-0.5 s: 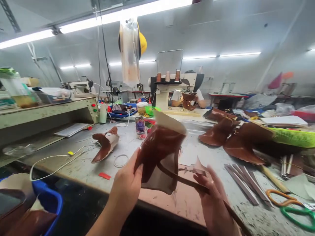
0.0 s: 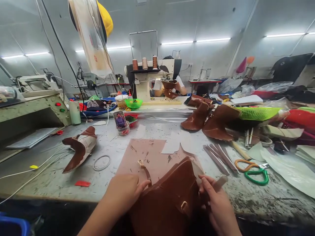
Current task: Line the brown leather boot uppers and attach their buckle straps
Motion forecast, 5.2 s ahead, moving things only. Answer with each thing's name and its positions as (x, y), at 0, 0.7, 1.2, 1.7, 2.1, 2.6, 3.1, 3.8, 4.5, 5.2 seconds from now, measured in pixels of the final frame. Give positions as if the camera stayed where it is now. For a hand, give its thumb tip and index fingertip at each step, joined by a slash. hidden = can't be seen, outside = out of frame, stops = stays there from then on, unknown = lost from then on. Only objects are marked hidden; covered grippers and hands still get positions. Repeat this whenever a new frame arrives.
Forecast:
brown leather boot upper with gold buckle strap: (170, 198) (170, 199) (161, 211) (163, 215) (160, 219) (159, 218) (163, 216) (153, 213) (163, 224) (154, 221)
left hand: (148, 179)/(138, 192) (150, 199)/(150, 187) (149, 202)/(153, 197) (150, 207)/(157, 204) (154, 215)/(161, 211) (160, 215)/(167, 213) (141, 200)/(147, 202) (111, 188)/(110, 193) (139, 219)/(141, 225) (154, 224)/(159, 209)
right hand: (202, 178)/(199, 177) (190, 200)/(175, 189) (184, 186)/(183, 191) (206, 177)/(202, 183) (166, 205)/(164, 215) (164, 216)/(155, 208) (182, 194)/(177, 187) (227, 170)/(225, 170) (173, 208)/(167, 206) (159, 223)/(148, 219)

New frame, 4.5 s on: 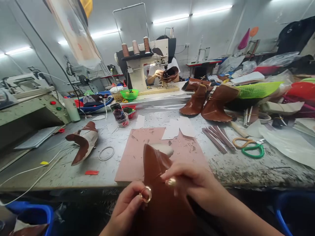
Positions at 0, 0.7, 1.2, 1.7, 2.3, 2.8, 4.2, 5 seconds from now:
brown leather boot upper with gold buckle strap: (162, 197) (155, 196) (157, 203) (158, 200) (156, 194) (158, 198) (156, 185) (160, 193)
left hand: (141, 195)/(145, 200) (156, 198)/(160, 186) (161, 203)/(168, 199) (162, 200)/(164, 197) (162, 197)/(158, 194) (163, 205)/(159, 199) (162, 193)/(161, 197) (166, 188)/(164, 196)
right hand: (171, 183)/(165, 182) (159, 197)/(150, 194) (177, 183)/(171, 177) (167, 178)/(156, 174) (169, 207)/(151, 183) (176, 224)/(170, 223) (167, 199)/(164, 198) (167, 194)/(168, 201)

